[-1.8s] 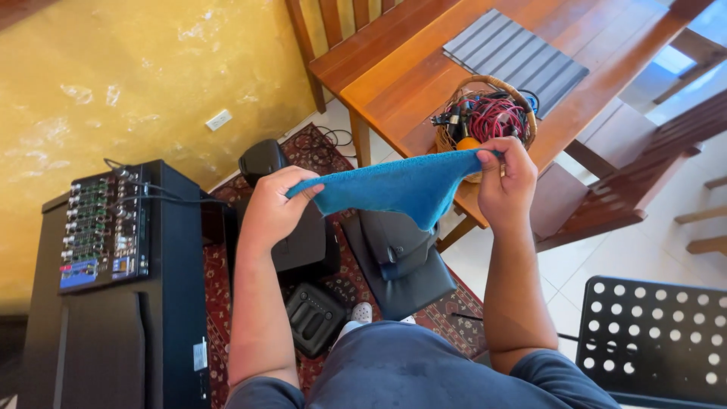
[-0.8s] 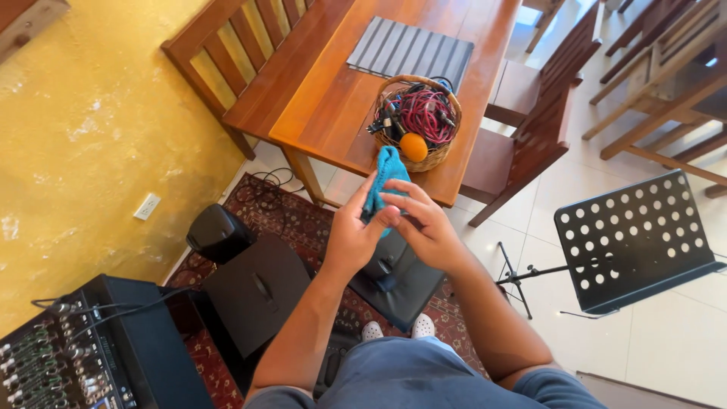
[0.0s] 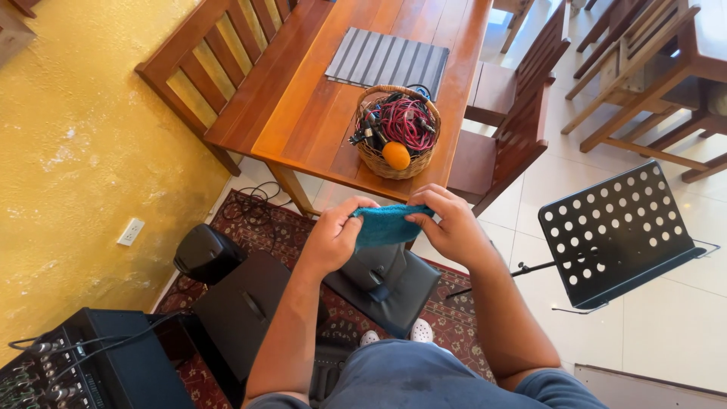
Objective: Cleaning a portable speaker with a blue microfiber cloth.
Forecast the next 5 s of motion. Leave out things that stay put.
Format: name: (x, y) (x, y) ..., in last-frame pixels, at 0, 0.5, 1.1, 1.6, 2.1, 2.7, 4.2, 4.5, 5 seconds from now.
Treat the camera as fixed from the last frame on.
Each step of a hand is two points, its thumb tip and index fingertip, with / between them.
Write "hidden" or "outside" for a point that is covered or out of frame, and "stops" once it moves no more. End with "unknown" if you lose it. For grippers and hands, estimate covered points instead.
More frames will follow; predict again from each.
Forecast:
blue microfiber cloth: (389, 224) (400, 207) (379, 206) (366, 225) (365, 241) (361, 244) (343, 226) (348, 234) (346, 233)
left hand: (358, 216)/(373, 208) (392, 215)/(398, 191) (371, 216)/(347, 180) (352, 222)/(341, 212) (344, 250)/(342, 236) (347, 252)/(344, 242) (340, 249)/(313, 243) (342, 249)/(317, 243) (343, 251)/(322, 243)
right hand: (408, 219)/(412, 206) (415, 188)/(434, 146) (397, 215)/(398, 185) (383, 209)/(386, 187) (375, 219)/(379, 212) (372, 229)/(370, 216) (337, 243)/(329, 227) (342, 264)/(326, 253) (342, 264)/(327, 255)

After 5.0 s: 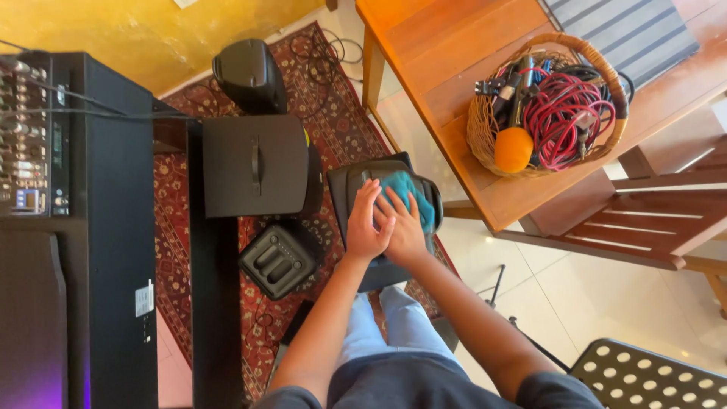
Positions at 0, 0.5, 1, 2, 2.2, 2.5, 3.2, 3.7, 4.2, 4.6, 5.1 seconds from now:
blue microfiber cloth: (409, 195) (413, 208) (415, 205) (422, 214) (424, 236) (413, 252) (415, 217) (413, 237) (429, 208) (451, 226) (457, 219)
black portable speaker: (391, 206) (391, 206) (391, 206) (386, 212) (388, 214) (395, 217) (383, 212) (386, 226) (377, 223) stops
left hand: (392, 215)/(376, 188) (387, 213)/(376, 192) (390, 212)/(380, 194) (386, 204)/(369, 201) (394, 201)/(376, 197) (417, 206)/(389, 194) (374, 212)/(357, 196) (357, 195)/(354, 192) (416, 210)/(413, 193) stops
right hand: (378, 223)/(371, 201) (387, 232)/(382, 209) (390, 225)/(389, 205) (420, 215)/(444, 194) (421, 233)/(449, 217) (416, 248)/(448, 246) (416, 198)/(426, 179) (422, 223)/(441, 204) (435, 211)/(444, 188) (419, 238)/(423, 215) (426, 224)/(420, 203)

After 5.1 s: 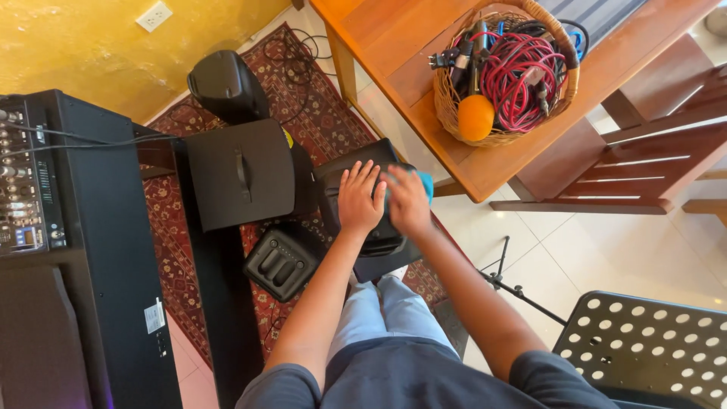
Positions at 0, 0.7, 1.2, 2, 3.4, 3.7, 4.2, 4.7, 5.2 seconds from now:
blue microfiber cloth: (423, 185) (409, 170) (368, 167) (371, 174) (384, 184) (392, 196) (383, 191) stops
black portable speaker: (368, 207) (366, 204) (361, 199) (361, 205) (366, 220) (365, 217) (363, 220) stops
left hand: (385, 182)/(379, 167) (375, 179)/(366, 163) (368, 222)/(328, 211) (363, 220)/(335, 231) (345, 191)/(340, 179) (338, 188)/(335, 179) stops
right hand: (394, 195)/(384, 174) (366, 182)/(359, 163) (358, 163)/(360, 142) (353, 160)/(366, 152) (360, 188)/(359, 163) (360, 213)/(356, 183) (358, 210)/(347, 186) (350, 207)/(343, 184) (350, 206)/(342, 184)

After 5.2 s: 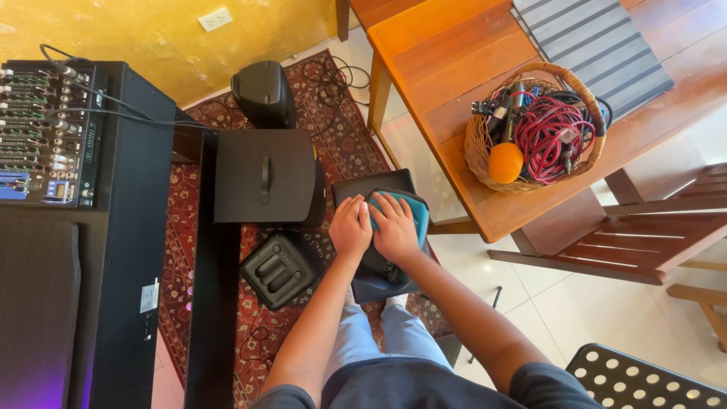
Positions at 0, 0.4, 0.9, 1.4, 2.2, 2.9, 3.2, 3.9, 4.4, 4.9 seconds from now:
blue microfiber cloth: (409, 209) (403, 193) (429, 224) (416, 270) (414, 220) (398, 200) (405, 220) (397, 198) (395, 197) (387, 191)
black portable speaker: (382, 239) (386, 234) (390, 233) (396, 238) (381, 242) (382, 238) (387, 239) (381, 233) stops
left hand: (363, 204)/(363, 197) (363, 206)/(357, 194) (361, 210)/(354, 218) (400, 190)/(386, 183) (379, 200)/(381, 197) (363, 205)/(355, 192) (363, 202)/(355, 191) stops
right hand: (376, 222)/(373, 200) (402, 196)/(404, 183) (421, 219)/(438, 209) (425, 255)/(427, 249) (392, 231)/(392, 200) (400, 214)/(400, 182) (390, 239)/(375, 209) (400, 212)/(405, 179) (404, 210)/(399, 182) (381, 196)/(369, 170)

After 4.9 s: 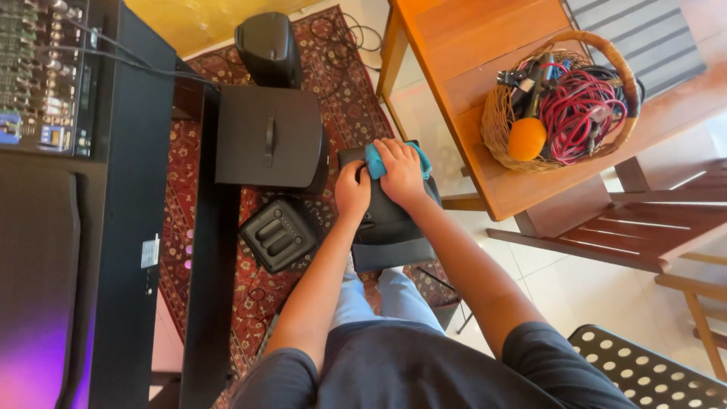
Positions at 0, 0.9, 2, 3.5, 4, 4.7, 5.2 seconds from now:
blue microfiber cloth: (393, 160) (391, 154) (453, 214) (426, 206) (439, 203) (455, 207) (466, 203)
black portable speaker: (384, 204) (391, 199) (396, 209) (398, 205) (394, 210) (396, 213) (402, 208)
left hand: (363, 167)/(360, 159) (370, 235)/(357, 232) (387, 198)/(382, 199) (375, 192)/(370, 172) (382, 199)/(366, 173) (393, 202)/(370, 177) (405, 202)/(378, 178)
right hand: (386, 165)/(376, 136) (389, 162)/(393, 145) (446, 205)/(452, 201) (403, 224)/(393, 196) (441, 213)/(444, 187) (441, 208)/(446, 200) (452, 210)/(456, 203)

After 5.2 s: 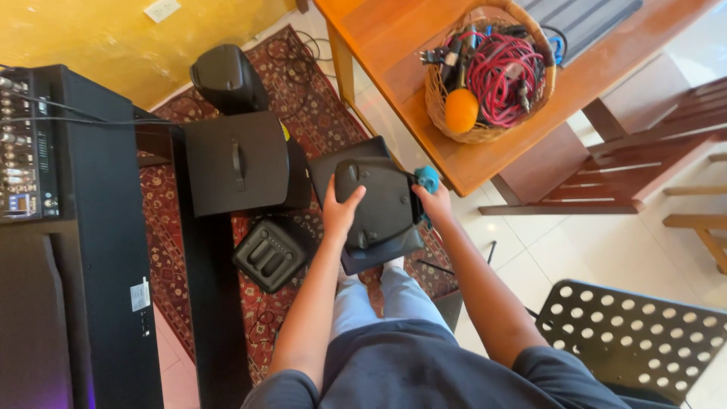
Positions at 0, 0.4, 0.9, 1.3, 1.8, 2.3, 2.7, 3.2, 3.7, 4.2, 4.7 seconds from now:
blue microfiber cloth: (427, 180) (430, 183) (400, 189) (348, 209) (287, 224) (140, 295) (25, 382) (19, 369) (21, 375) stops
left hand: (364, 192)/(336, 177) (366, 206)/(331, 180) (369, 221)/(333, 175) (340, 250)/(289, 202) (293, 271)/(224, 227) (167, 324)/(78, 310) outside (26, 396)/outside (30, 367)/outside (66, 322)/outside (177, 272)/(118, 244)
right hand: (417, 190)/(420, 183) (417, 187)/(434, 174) (389, 201)/(399, 165) (338, 228)/(340, 184) (280, 246)/(270, 204) (142, 315)/(108, 278) (39, 396)/outside (33, 381)/outside (38, 370)/(1, 350) (55, 319)/(13, 299) (172, 254)/(153, 220)

